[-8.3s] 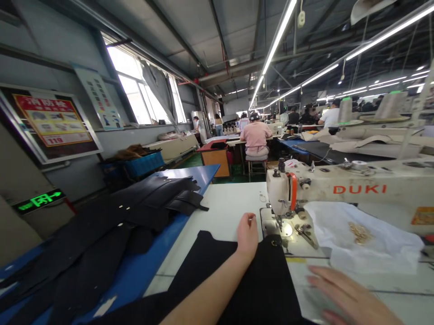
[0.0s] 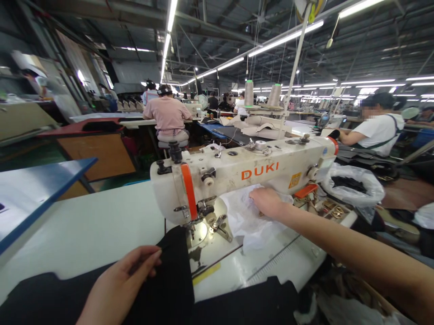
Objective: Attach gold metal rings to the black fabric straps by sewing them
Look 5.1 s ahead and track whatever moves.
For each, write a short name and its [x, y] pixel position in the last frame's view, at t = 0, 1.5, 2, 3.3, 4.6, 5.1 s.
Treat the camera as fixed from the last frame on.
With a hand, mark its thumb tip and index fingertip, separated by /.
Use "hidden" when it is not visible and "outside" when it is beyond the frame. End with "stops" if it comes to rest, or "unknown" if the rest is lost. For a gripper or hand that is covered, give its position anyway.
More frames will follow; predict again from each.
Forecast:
gold metal ring: hidden [167, 267] [168, 280] [165, 275] [171, 274] [172, 274]
small black fabric strap: hidden [171, 262] [171, 273] [169, 270] [175, 267] [176, 269]
left hand: [160, 255]/[159, 255] [167, 266]/[166, 273] [169, 275]/[158, 272] [169, 277]/[162, 276] [174, 276]/[173, 277] [174, 276]/[174, 280]
right hand: [256, 204]/[253, 205] [176, 260]/[173, 258] [169, 275]/[175, 269] [175, 270]/[176, 274] [177, 275]/[175, 267] [180, 272]/[176, 274]

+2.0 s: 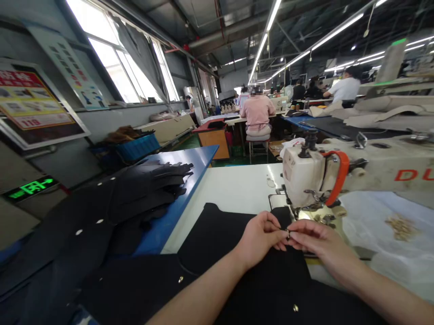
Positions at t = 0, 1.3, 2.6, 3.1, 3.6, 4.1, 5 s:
black fabric panel: [248, 275] [248, 275] [248, 275] [248, 275] [249, 258] [251, 277] [252, 276]
left hand: [293, 232]/[278, 227] [289, 234]/[281, 231] [294, 236]/[289, 236] [292, 236]/[289, 239] [281, 227]/[286, 217] [288, 249]/[287, 222] [295, 232]/[298, 238]
right hand: [291, 233]/[288, 231] [293, 232]/[294, 235] [294, 236]/[292, 230] [295, 236]/[290, 236] [294, 237]/[294, 239] [295, 230]/[297, 235] [297, 229]/[301, 236]

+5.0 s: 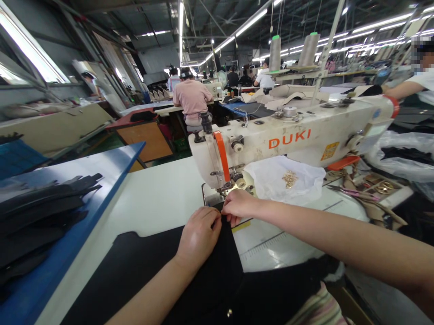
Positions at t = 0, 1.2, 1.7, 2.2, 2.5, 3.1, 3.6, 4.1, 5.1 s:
black fabric panel: [180, 280] [186, 268] [188, 265] [191, 255] [190, 253] [190, 254] [187, 260] [186, 264] [193, 246]
small black fabric strap: [222, 215] hidden hidden hidden hidden hidden hidden hidden [226, 200]
left hand: [218, 216]/[222, 221] [220, 215]/[224, 220] [221, 219]/[221, 225] [224, 218]/[225, 215] [224, 217]/[227, 215] [223, 216]/[227, 214] [221, 214]/[227, 214] [219, 220]/[226, 214] [223, 207]/[228, 203]
right hand: [224, 212]/[225, 218] [234, 246]/[226, 245] [235, 241]/[230, 242] [234, 242]/[231, 242] [234, 242]/[231, 242] [233, 241]/[230, 241] [229, 230]/[228, 226] [229, 228]/[229, 227] [232, 216]/[234, 217]

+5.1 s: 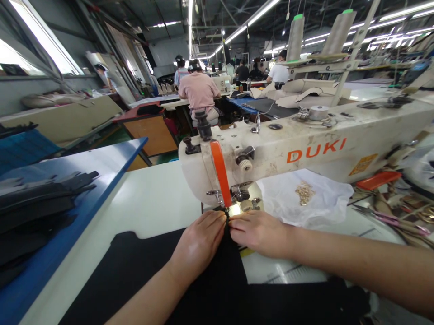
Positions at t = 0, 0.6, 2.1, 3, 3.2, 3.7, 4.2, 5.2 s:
black fabric panel: [183, 282] [183, 273] [180, 277] [183, 268] [183, 269] [182, 272] [163, 322] [165, 301]
small black fabric strap: [227, 217] [227, 217] [226, 216] [226, 215] [226, 214] [226, 215] [219, 239] [215, 227]
left hand: [224, 227]/[229, 220] [223, 223]/[229, 217] [222, 223]/[229, 217] [222, 219]/[227, 216] [222, 219]/[227, 216] [223, 219]/[228, 216] [210, 257]/[220, 246] [212, 231]/[214, 235]
right hand: [234, 237]/[236, 238] [233, 231]/[235, 234] [233, 237]/[232, 238] [232, 235]/[234, 237] [231, 235]/[233, 237] [232, 237]/[232, 238] [229, 279]/[223, 276] [258, 282]/[248, 273]

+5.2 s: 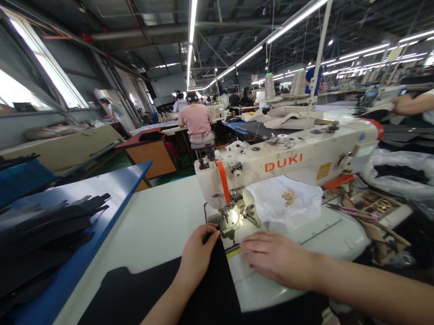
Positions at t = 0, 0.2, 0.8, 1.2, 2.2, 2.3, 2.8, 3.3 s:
pink-handled scissors: [361, 214] [359, 214] [353, 216] [353, 216] [237, 245] [236, 246] [237, 245] hidden
black fabric panel: [180, 296] [191, 277] [179, 293] [181, 302] stops
left hand: [217, 232]/[218, 237] [216, 231]/[217, 234] [216, 229]/[215, 231] [216, 230]/[216, 232] [216, 229]/[216, 232] [216, 229]/[216, 232] [215, 229]/[214, 233] [186, 223]/[188, 226]
right hand: [254, 262]/[247, 259] [329, 208]/[323, 205] [357, 215]/[348, 212] [350, 223]/[352, 220] [233, 241]/[230, 255] [232, 240]/[230, 256] [234, 237]/[234, 249] [317, 225]/[321, 234]

